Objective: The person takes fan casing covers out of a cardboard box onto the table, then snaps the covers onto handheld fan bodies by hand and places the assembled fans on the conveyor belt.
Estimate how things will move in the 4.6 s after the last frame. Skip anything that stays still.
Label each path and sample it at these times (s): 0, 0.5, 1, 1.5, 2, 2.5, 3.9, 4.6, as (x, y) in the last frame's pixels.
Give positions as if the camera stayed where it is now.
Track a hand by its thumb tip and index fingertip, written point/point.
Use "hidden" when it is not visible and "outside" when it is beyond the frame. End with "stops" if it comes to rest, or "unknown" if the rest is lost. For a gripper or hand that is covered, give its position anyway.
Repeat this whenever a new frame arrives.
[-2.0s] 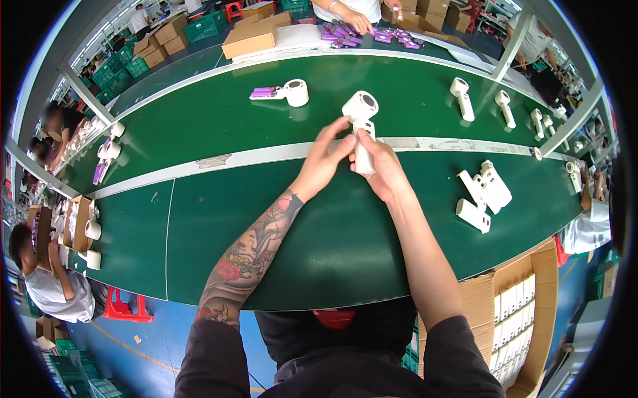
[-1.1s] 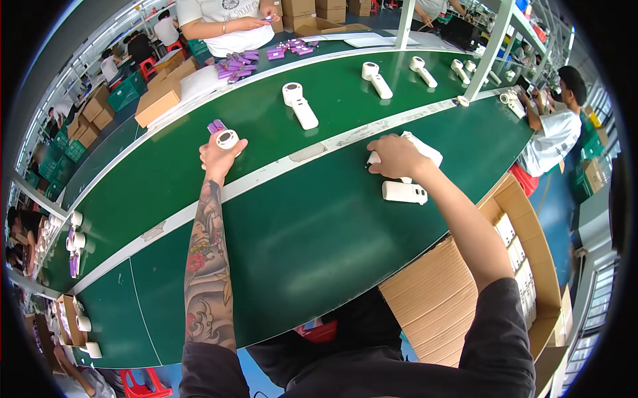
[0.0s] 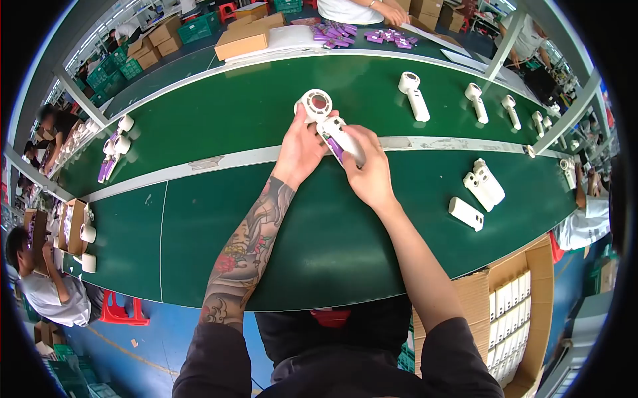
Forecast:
white fan body with purple battery: (325, 123) (331, 127) (332, 125) (342, 126) (369, 98) stops
white fan body with purple battery: (116, 156) (116, 156) (116, 156) (116, 156) (116, 156) (116, 156) (151, 141) (223, 142)
white fan casing cover: (344, 140) (340, 148) (342, 140) (353, 141) (380, 109) stops
white fan casing cover: (466, 213) (466, 213) (466, 213) (466, 213) (466, 213) (323, 176) (243, 160) (250, 155)
left hand: (297, 106)/(325, 106) (335, 133)/(339, 113) (351, 146)/(353, 133) (322, 129)/(336, 133) (321, 134)/(334, 138) (282, 133)/(287, 128) (163, 138)/(169, 136) (224, 142)/(237, 137)
right hand: (349, 155)/(347, 128) (340, 160)/(344, 140) (344, 157)/(357, 140) (373, 144)/(352, 136) (420, 174)/(413, 153) (331, 179)/(323, 150) (247, 168)/(250, 148) (249, 170)/(252, 147)

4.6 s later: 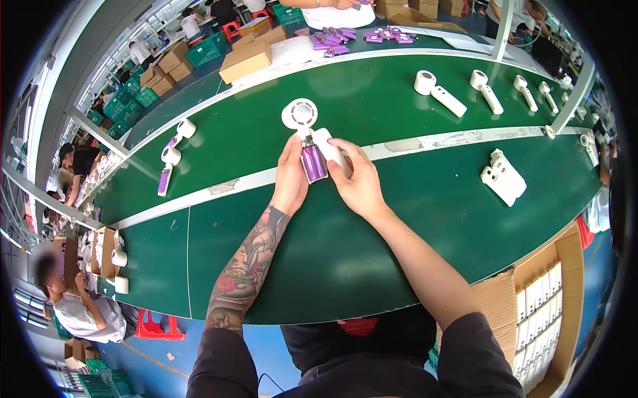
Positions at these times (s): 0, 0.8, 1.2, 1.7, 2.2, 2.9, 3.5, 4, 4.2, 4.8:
white fan body with purple battery: (307, 139) (321, 136) (313, 139) (359, 91) stops
white fan body with purple battery: (167, 169) (167, 169) (167, 169) (167, 169) (169, 169) (201, 152) (222, 158) (230, 153) (230, 157) (236, 157)
white fan casing cover: (330, 152) (332, 154) (324, 155) (361, 102) stops
white fan casing cover: (498, 185) (498, 185) (498, 185) (498, 185) (498, 185) (390, 184) (276, 165) (264, 166) stops
left hand: (301, 141)/(312, 136) (332, 159)/(327, 134) (333, 163)/(326, 138) (191, 171)/(175, 170) (192, 171)/(181, 175) (241, 145)/(247, 136) (246, 153)/(261, 146) (256, 160)/(267, 146) (256, 162)/(265, 147) (270, 175)/(265, 149)
right hand: (333, 167)/(333, 144) (333, 174)/(335, 140) (326, 177)/(327, 150) (368, 139)/(368, 136) (422, 155)/(420, 155) (395, 203)/(394, 184) (273, 177)/(274, 150) (272, 181)/(266, 150) (264, 180)/(266, 149) (274, 183)/(270, 154)

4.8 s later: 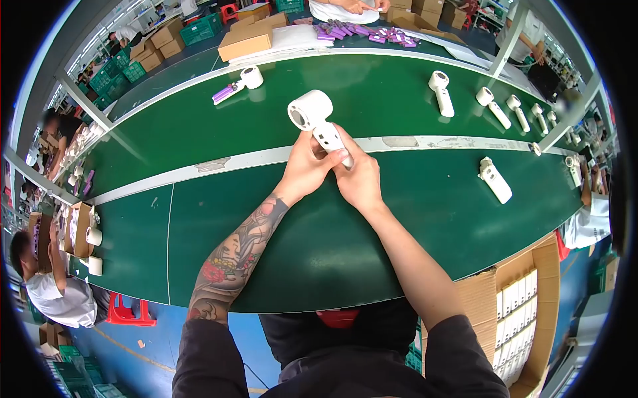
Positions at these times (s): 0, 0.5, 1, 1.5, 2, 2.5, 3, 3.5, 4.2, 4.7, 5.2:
white fan body with purple battery: (321, 127) (363, 112) (370, 84) stops
white fan body with purple battery: (239, 86) (239, 86) (246, 82) (263, 76) (275, 116) (282, 117) (279, 116) (421, 72) stops
white fan casing cover: (333, 144) (366, 123) (379, 93) stops
white fan casing cover: (495, 180) (495, 180) (482, 182) (459, 162) (301, 130) (293, 137) (286, 131) (448, 89) stops
bunch of white casing covers: hidden hidden hidden hidden hidden hidden hidden hidden (482, 301) (470, 305) (457, 305)
left hand: (341, 156)/(332, 127) (263, 114)/(257, 104) (233, 98)/(224, 89) (268, 86)/(276, 88) (282, 113)/(302, 114) (299, 126)/(307, 115) (305, 142)/(305, 123) (261, 117)/(272, 118) (275, 112)/(284, 118) stops
right hand: (337, 166)/(338, 132) (373, 129)/(364, 132) (484, 189)/(485, 166) (461, 180)/(461, 154) (304, 147)/(311, 120) (299, 146)/(313, 121) (297, 154)/(303, 138) (325, 109)/(315, 116) (514, 280)/(517, 279) (494, 292)/(500, 290) (458, 307)/(469, 301)

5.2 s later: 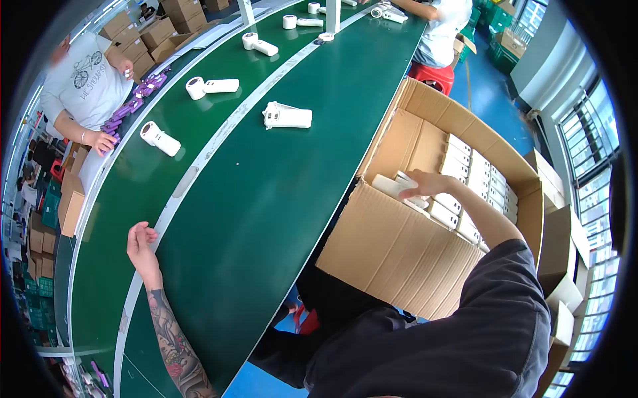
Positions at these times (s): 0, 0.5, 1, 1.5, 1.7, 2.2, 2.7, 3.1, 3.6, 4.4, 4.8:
bunch of white casing covers: (404, 189) (403, 188) (405, 193) (407, 193) (409, 190) (424, 152) (275, 148) (256, 139) stops
white fan casing cover: hidden hidden hidden hidden hidden (417, 173) (284, 171) (274, 181) (274, 181) (238, 182) (234, 180)
pair of white casing covers: hidden hidden hidden hidden hidden hidden hidden hidden hidden (386, 111) (303, 99)
left hand: (137, 227)/(148, 225) (137, 226)/(147, 224) (136, 227)/(145, 225) (136, 228)/(144, 225) (137, 229)/(145, 226) (136, 229)/(144, 225) (135, 230)/(142, 226) (137, 232)/(142, 227) (220, 216)/(213, 191) (229, 193)/(234, 174) (194, 205)/(222, 209)
right hand: (402, 192)/(408, 177) (401, 202)/(404, 189) (408, 205)/(404, 194) (412, 209)/(404, 193) (414, 209)/(406, 193) (427, 157)/(420, 150) (266, 146)/(273, 134) (294, 131)/(297, 112) (379, 204)/(375, 195) (384, 114)/(385, 96) (301, 89)/(305, 82)

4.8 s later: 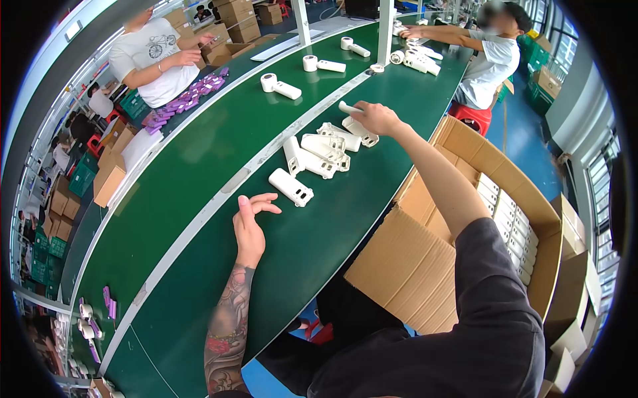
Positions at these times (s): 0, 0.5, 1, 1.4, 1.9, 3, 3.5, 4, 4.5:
stack of white casing covers: hidden hidden (474, 224) (469, 230) (465, 248) (467, 255) (474, 255) (469, 205) (294, 205)
left hand: (257, 201)/(279, 210) (257, 209)/(283, 214) (262, 204)/(287, 214) (261, 201)/(286, 213) (264, 202)/(287, 215) (488, 285)/(501, 260) (495, 276)/(504, 249) (493, 231)/(496, 196) (305, 229)/(297, 193)
right hand: (358, 117)/(361, 110) (399, 111)/(400, 112) (481, 178)/(484, 174) (471, 197)/(475, 190) (462, 234)/(461, 236) (473, 250)/(462, 255) (473, 250)/(463, 253) (473, 193)/(457, 202) (274, 191)/(276, 203)

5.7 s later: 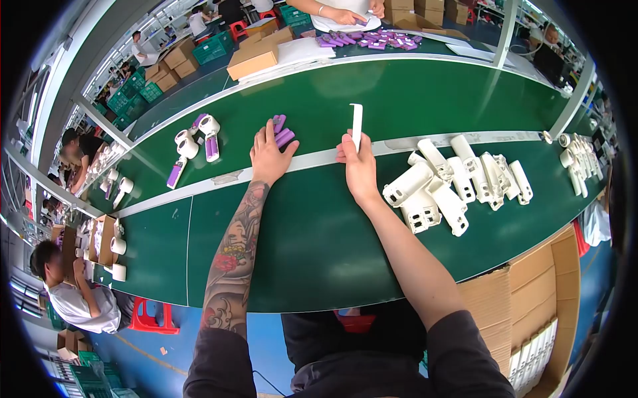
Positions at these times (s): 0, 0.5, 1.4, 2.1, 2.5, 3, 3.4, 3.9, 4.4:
bunch of purple batteries: (281, 131) (303, 121) (333, 112) (347, 96) (355, 102) (362, 101) (358, 84) (331, 40) (331, 40)
left hand: (291, 141)/(265, 121) (307, 132)/(291, 114) (323, 130)/(313, 116) (340, 95)/(323, 89) (351, 114)/(337, 105) (348, 114)/(343, 104) (345, 97)/(345, 95) (328, 65)/(322, 64) (311, 107)/(291, 94)
right hand: (344, 138)/(345, 137) (344, 139)/(345, 138) (356, 140)/(354, 141) (357, 140)/(356, 141) (356, 142)/(357, 142) (354, 143)/(356, 143) (355, 144)/(357, 141) (348, 148)/(353, 138) (355, 142)/(361, 125)

